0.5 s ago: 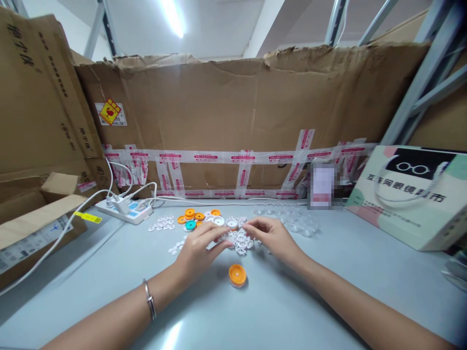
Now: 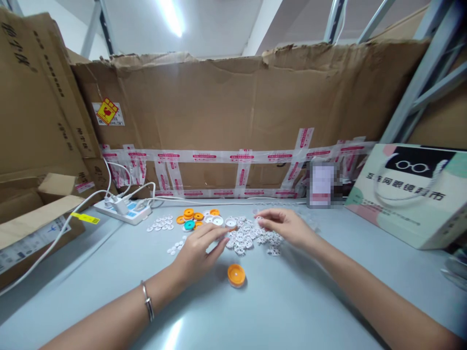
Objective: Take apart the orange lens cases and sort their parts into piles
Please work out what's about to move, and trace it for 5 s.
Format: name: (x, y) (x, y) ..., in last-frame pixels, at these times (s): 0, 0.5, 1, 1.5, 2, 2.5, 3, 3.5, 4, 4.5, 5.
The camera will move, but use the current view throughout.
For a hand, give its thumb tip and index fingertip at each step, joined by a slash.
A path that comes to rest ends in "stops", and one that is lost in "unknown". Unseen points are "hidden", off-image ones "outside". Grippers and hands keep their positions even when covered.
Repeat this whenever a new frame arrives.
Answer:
orange lens case lid: (236, 274) (236, 274) (237, 274) (242, 254) (230, 235) (214, 207) (215, 213) stops
orange and white lens case: hidden (215, 231) (215, 231) (215, 231) (215, 231) (215, 231) (215, 231) (222, 239) (225, 246) stops
left hand: (226, 241)/(234, 231) (240, 303)/(236, 267) (242, 296)/(233, 272) (240, 287)/(231, 263) (224, 240)/(229, 241) (207, 206)/(212, 210) (214, 207)/(218, 210) (234, 274)/(238, 275) (230, 275)/(233, 278) (228, 272)/(229, 277) (181, 245)/(180, 252)
right hand: (257, 223)/(255, 222) (269, 230)/(275, 227) (237, 295)/(240, 275) (246, 264)/(237, 252) (238, 243)/(234, 232) (242, 234)/(237, 233) (245, 240)/(243, 241) (248, 296)/(240, 273) (244, 289)/(243, 274) (242, 286)/(242, 273) (242, 286)/(239, 270)

